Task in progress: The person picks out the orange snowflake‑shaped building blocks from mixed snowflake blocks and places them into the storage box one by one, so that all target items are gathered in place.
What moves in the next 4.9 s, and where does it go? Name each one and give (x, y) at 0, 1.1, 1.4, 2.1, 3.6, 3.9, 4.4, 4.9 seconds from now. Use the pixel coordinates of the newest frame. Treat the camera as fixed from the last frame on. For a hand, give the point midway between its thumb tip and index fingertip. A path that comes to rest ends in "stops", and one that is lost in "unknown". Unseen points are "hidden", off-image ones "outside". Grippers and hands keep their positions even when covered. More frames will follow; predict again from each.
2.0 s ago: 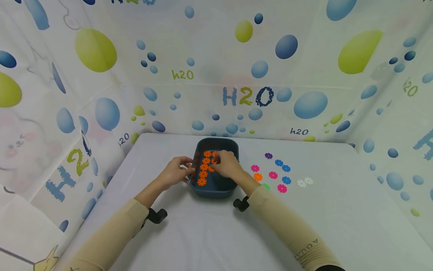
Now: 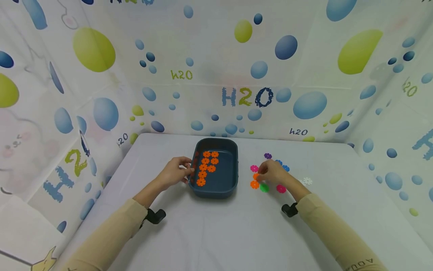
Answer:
orange snowflake block: (257, 177) (261, 168) (260, 163) (231, 165) (210, 173) stops
right hand: (252, 176) (256, 167) (255, 162) (227, 164) (206, 172) stops

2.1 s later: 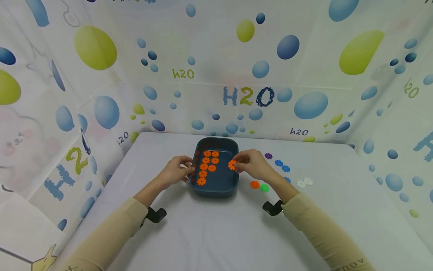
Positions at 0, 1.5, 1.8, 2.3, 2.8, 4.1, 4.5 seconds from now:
orange snowflake block: (232, 165) (211, 173) stops
right hand: (228, 163) (207, 171) (206, 172) (207, 173) (207, 170) (250, 180) (250, 184)

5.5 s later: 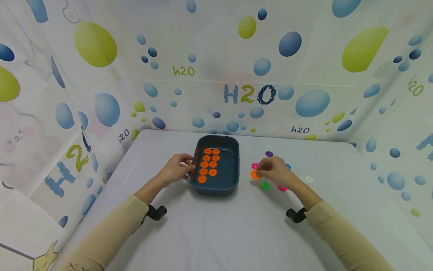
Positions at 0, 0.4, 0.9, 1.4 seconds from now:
orange snowflake block: (255, 175) (246, 169) (223, 172) (212, 179)
right hand: (251, 172) (241, 167) (219, 170) (207, 175)

